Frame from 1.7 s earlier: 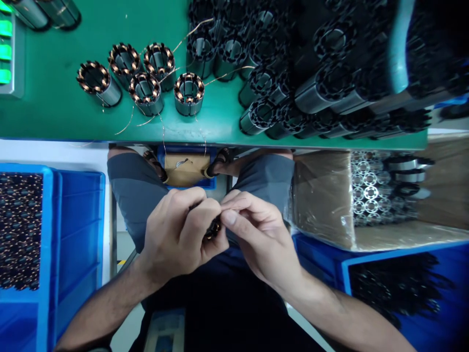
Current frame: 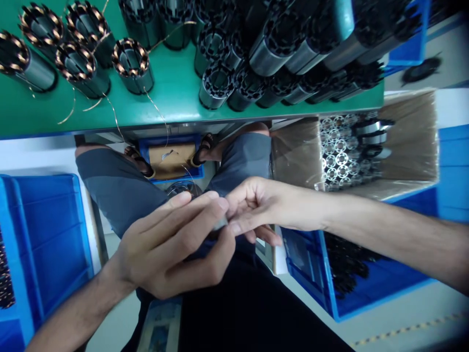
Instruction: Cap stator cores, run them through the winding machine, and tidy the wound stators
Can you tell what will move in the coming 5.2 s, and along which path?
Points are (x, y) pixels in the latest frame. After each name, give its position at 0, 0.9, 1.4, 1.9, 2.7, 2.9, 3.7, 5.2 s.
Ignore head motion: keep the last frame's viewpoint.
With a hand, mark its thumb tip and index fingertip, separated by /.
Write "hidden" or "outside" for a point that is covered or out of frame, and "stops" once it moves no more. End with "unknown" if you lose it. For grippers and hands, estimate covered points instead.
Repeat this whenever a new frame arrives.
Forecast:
copper-wound stator: (216, 225) (99, 192) outside stops
copper-wound stator: outside outside outside hidden (204, 179) (242, 160) (204, 204) (178, 204)
left hand: (208, 230)/(223, 231) (108, 190)/(101, 187) outside unknown

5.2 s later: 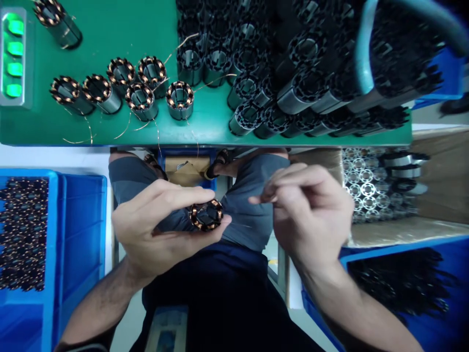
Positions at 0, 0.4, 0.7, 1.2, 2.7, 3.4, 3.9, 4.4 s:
copper-wound stator: (204, 214) (206, 212) (208, 214) (216, 218) (220, 231) (108, 173) (108, 109) (108, 109)
copper-wound stator: (58, 22) (58, 22) (58, 22) (58, 22) (58, 22) (58, 22) (58, 22) outside
left hand: (224, 219)/(217, 197) (230, 216)/(221, 197) (230, 213)/(215, 203) (217, 205)/(226, 220) (232, 240)/(239, 220) (129, 172)/(122, 171) (16, 45)/(2, 26) (7, 40)/outside
right hand: (254, 195)/(255, 191) (233, 210)/(237, 210) (215, 216)/(212, 197) (234, 227)/(239, 232) (251, 241)/(299, 249) unknown

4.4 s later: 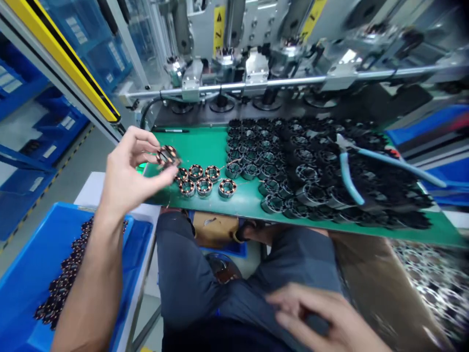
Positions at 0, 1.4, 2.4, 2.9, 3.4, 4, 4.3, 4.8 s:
copper-wound stator: (168, 158) (278, 266) (261, 286) (257, 277) (253, 281) (269, 286) (260, 307) (266, 302)
left hand: (178, 170)/(162, 150) (243, 255)/(242, 255) (267, 290)/(267, 265) (273, 282)/(262, 260) (269, 280)/(260, 269) (263, 279)/(252, 264) (283, 319)/(286, 304) (276, 310)/(287, 297)
right hand: (268, 305)/(263, 305) (274, 267)/(270, 244) (268, 273)/(272, 271) (272, 281)/(276, 283) (260, 275)/(261, 268) (282, 295)/(292, 304) (295, 319)/(298, 315) (287, 317)/(324, 339)

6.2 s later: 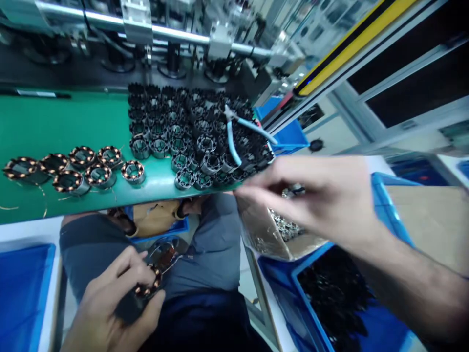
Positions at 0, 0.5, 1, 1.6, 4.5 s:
copper-wound stator: (144, 285) (132, 284) (118, 284) (133, 286) outside
blue-handled wire cutters: (240, 128) (236, 123) (223, 288) (182, 280) hidden
right hand: (234, 193)/(247, 200) (244, 121)/(244, 123) (209, 285)/(192, 269) (187, 295)/(151, 270) unknown

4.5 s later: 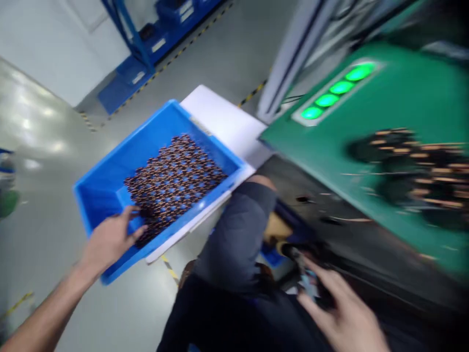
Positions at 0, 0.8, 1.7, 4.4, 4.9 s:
copper-wound stator: (377, 145) (431, 150) (387, 322) hidden hidden
blue-handled wire cutters: hidden outside outside hidden (355, 339)
left hand: (151, 229)/(147, 216) outside outside (184, 205)/(185, 185) (445, 206)/(432, 189)

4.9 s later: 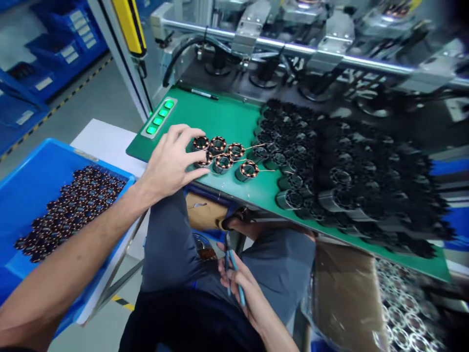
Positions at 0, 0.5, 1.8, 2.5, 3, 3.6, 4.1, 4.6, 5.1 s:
copper-wound stator: (203, 159) (217, 244) (225, 233) (73, 226) (38, 286) hidden hidden hidden hidden
copper-wound stator: (200, 145) (200, 145) (200, 145) (200, 145) (200, 145) (200, 145) (190, 144) (214, 238) (212, 242)
blue-handled wire cutters: (232, 266) (250, 272) (238, 254) hidden hidden (224, 244) (241, 256) (245, 258) (247, 268)
left hand: (208, 172)/(202, 166) (236, 254)/(224, 252) (232, 237)/(229, 239) (76, 233)/(61, 232) (55, 282)/(46, 284) (104, 206)/(96, 186) (205, 160)/(198, 158) (232, 245)/(222, 243) (227, 249)/(220, 248)
right hand: (223, 269)/(217, 243) (244, 281)/(233, 240) (228, 257)/(240, 230) unknown

